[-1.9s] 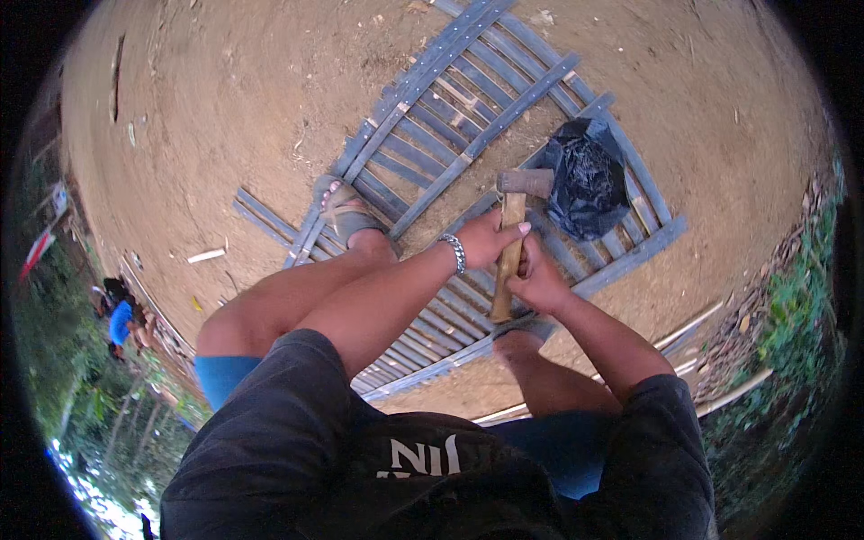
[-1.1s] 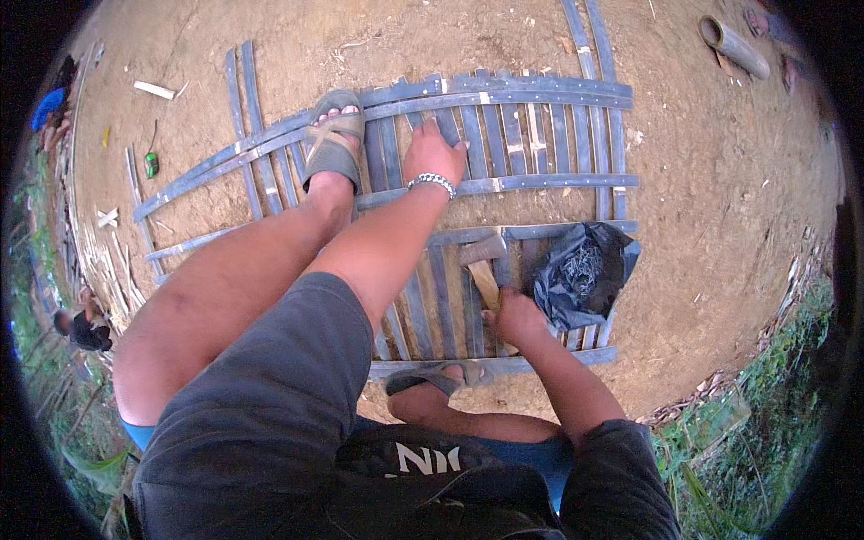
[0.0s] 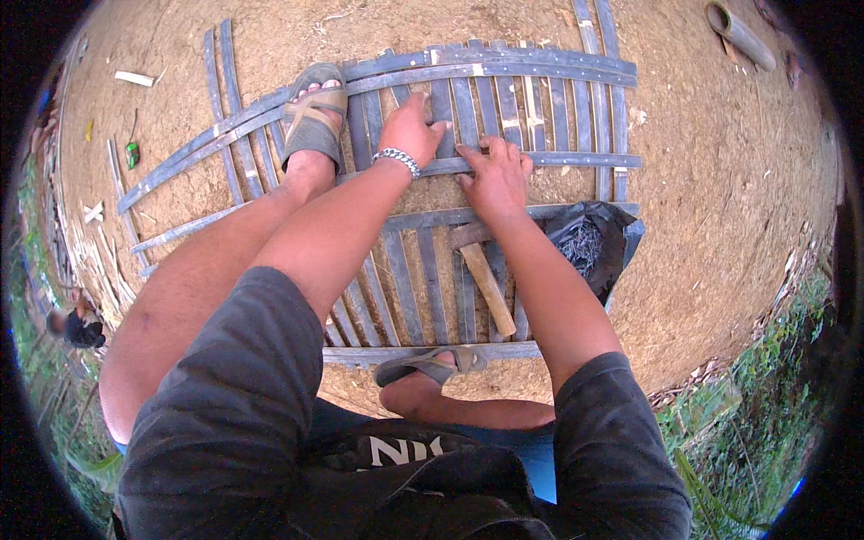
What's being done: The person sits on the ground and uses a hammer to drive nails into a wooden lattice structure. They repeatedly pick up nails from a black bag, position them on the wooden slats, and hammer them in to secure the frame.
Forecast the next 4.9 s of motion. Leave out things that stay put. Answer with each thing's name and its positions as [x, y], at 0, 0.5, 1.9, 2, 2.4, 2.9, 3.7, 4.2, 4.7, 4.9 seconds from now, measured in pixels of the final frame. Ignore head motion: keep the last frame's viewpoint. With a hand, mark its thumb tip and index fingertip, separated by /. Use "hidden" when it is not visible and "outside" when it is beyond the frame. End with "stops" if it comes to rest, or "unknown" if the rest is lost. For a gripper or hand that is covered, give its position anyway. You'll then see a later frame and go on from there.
left hand: [440, 126]/[423, 103] [413, 157]/[423, 145] [408, 141]/[376, 115] [411, 143]/[380, 112] [414, 145]/[387, 108] [420, 144]/[385, 106] [426, 154]/[449, 121] [424, 156]/[448, 132] [478, 62]/[488, 32] [512, 71]/[523, 37]
right hand: [465, 179]/[462, 149] [469, 217]/[478, 181] [438, 154]/[457, 127] [438, 154]/[455, 128] [437, 153]/[455, 129] [436, 152]/[453, 129] [502, 167]/[512, 138] [493, 176]/[503, 149] [527, 114]/[564, 99] [507, 107]/[545, 99]

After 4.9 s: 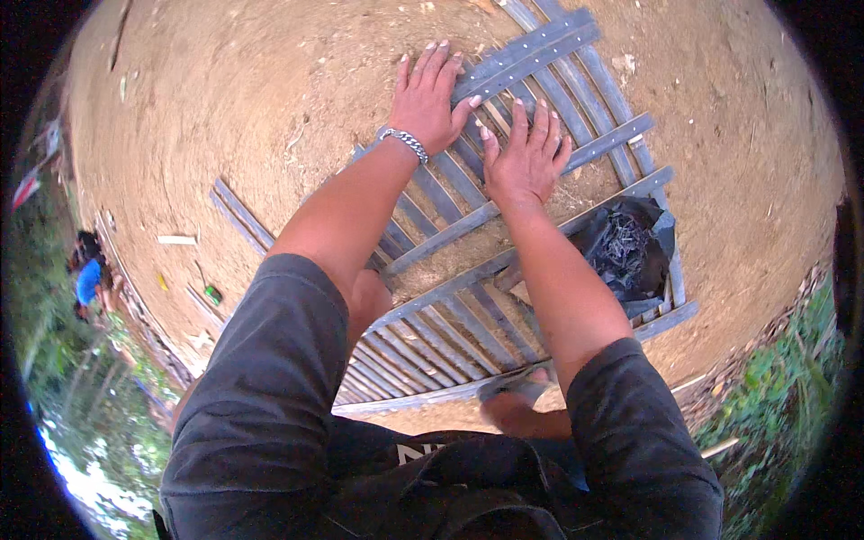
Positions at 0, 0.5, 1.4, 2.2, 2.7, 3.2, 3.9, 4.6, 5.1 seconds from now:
left hand: [467, 97]/[454, 56] [464, 123]/[453, 73] [463, 113]/[452, 64] [474, 93]/[460, 52] [400, 132]/[387, 98] [395, 146]/[384, 112] [394, 149]/[386, 116] [394, 144]/[385, 110] [400, 110]/[391, 79]
right hand: [487, 133]/[518, 102] [476, 151]/[499, 126] [473, 141]/[498, 116] [410, 378]/[431, 375] [440, 243]/[452, 243] [449, 219]/[461, 222] [449, 217]/[456, 223] [448, 221]/[458, 225] [621, 244]/[625, 234]

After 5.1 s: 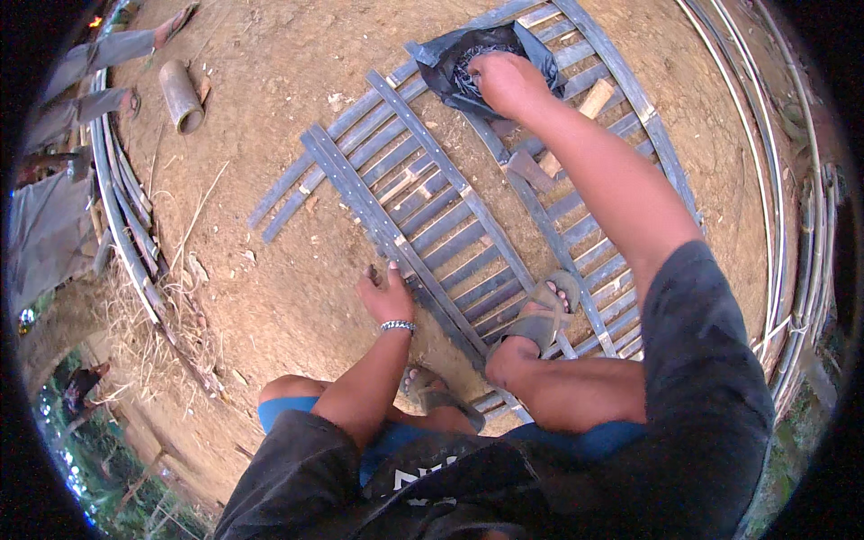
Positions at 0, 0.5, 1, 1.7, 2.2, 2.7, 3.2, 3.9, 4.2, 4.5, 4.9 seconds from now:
wooden-handled hatchet hammer: [549, 162] [549, 162] [549, 162] [549, 162] [573, 202] [567, 246] [536, 238] [512, 263] [511, 260] stops
small metal nail: hidden [485, 55] [495, 280] [470, 261] [483, 235] [483, 230] [477, 230] [471, 230] [451, 238] [402, 282] [405, 282]
left hand: [392, 263]/[370, 267] [393, 257]/[375, 251] [496, 292]/[490, 273] [474, 265]/[468, 259] [484, 234]/[481, 231] [486, 230]/[486, 227] [478, 231]/[478, 229] [473, 229]/[473, 226] [455, 239]/[454, 237] [407, 280]/[406, 286] [410, 280]/[411, 286]
right hand: [480, 75]/[475, 72] [491, 57]/[492, 56] [501, 282]/[503, 282] [572, 139]/[547, 115] [602, 226]/[601, 207] [582, 283]/[585, 261] [543, 286]/[552, 255] [517, 307]/[528, 277] [517, 304]/[526, 274] [517, 299]/[528, 269] [519, 297]/[529, 267]

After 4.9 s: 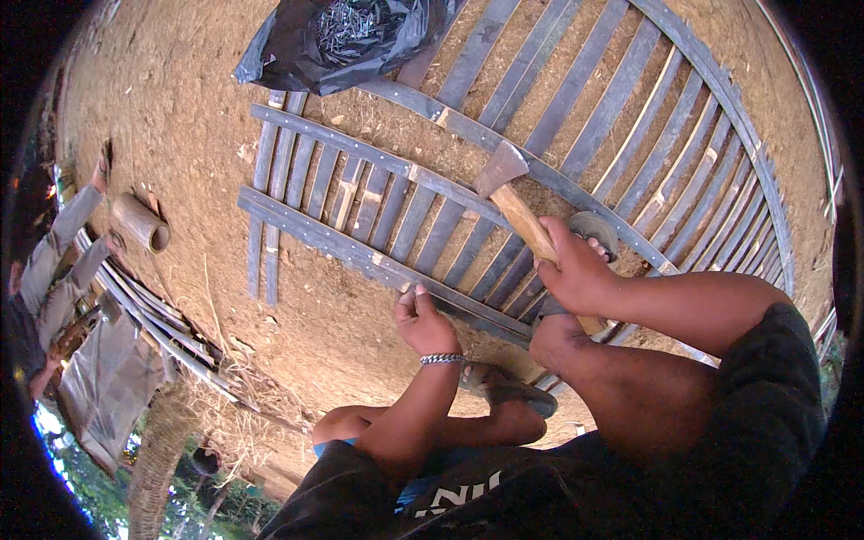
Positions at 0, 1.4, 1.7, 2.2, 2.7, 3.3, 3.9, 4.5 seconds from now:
wooden-handled hatchet hammer: [517, 211] [502, 198] [500, 198] [503, 199] [579, 187] [419, 190] [482, 197] [620, 229]
small metal nail: [413, 289] [410, 289] [410, 289] [411, 289] [435, 274] [425, 279] [433, 272] [470, 207]
left hand: [417, 286]/[422, 289] [414, 288]/[418, 291] [414, 287]/[419, 291] [415, 288]/[419, 292] [437, 276]/[430, 273] [430, 282]/[421, 282] [435, 273]/[429, 271] [473, 207]/[470, 204]
right hand: [541, 264]/[542, 220] [548, 241]/[532, 205] [549, 241]/[533, 203] [548, 241]/[533, 203] [598, 239]/[597, 200] [457, 218]/[458, 181] [525, 227]/[515, 185] [627, 273]/[618, 224]

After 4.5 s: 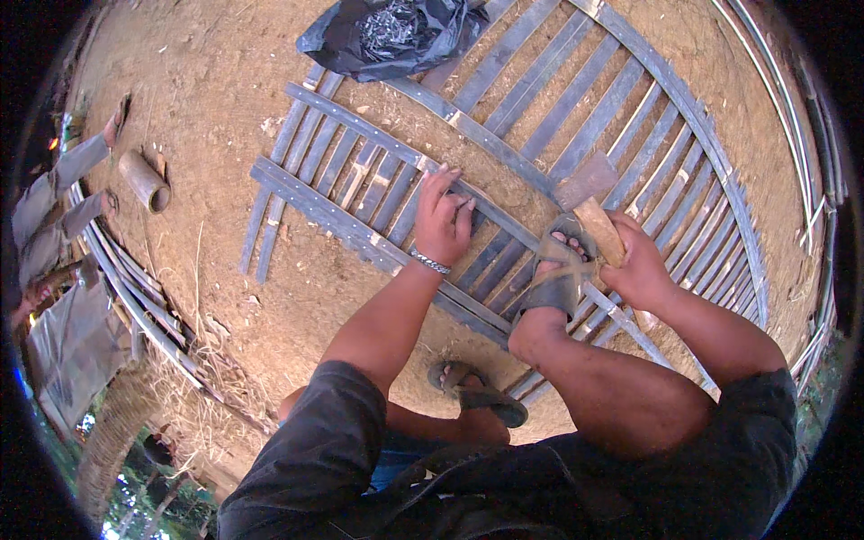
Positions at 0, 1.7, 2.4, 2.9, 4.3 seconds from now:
wooden-handled hatchet hammer: [597, 220] [537, 203] [512, 200] [532, 202] [537, 201]
right hand: [603, 269]/[595, 226] [568, 232]/[552, 195] [557, 222]/[537, 193] [572, 214]/[547, 186] [567, 217]/[549, 191]

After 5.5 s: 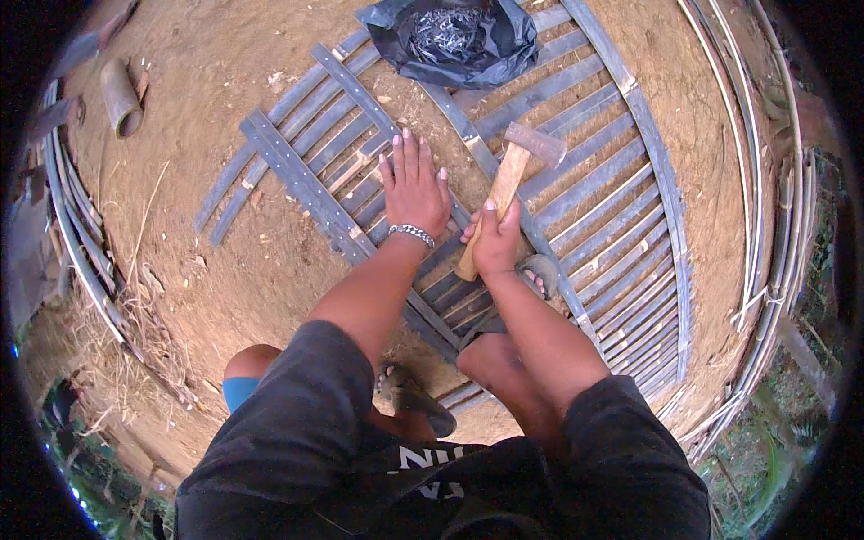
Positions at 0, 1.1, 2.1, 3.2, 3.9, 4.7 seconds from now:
wooden-handled hatchet hammer: [509, 175] [499, 175] [504, 241] [494, 235] [524, 209] [553, 222]
left hand: [439, 172]/[421, 141] [431, 167]/[406, 137] [436, 164]/[416, 132] [438, 164]/[419, 133] [425, 186]/[404, 158] [543, 251]/[534, 192]
right hand: [486, 200]/[489, 194] [477, 204]/[479, 201] [497, 276]/[506, 244] [494, 272]/[503, 242] [502, 239]/[507, 224] [527, 257]/[546, 232]

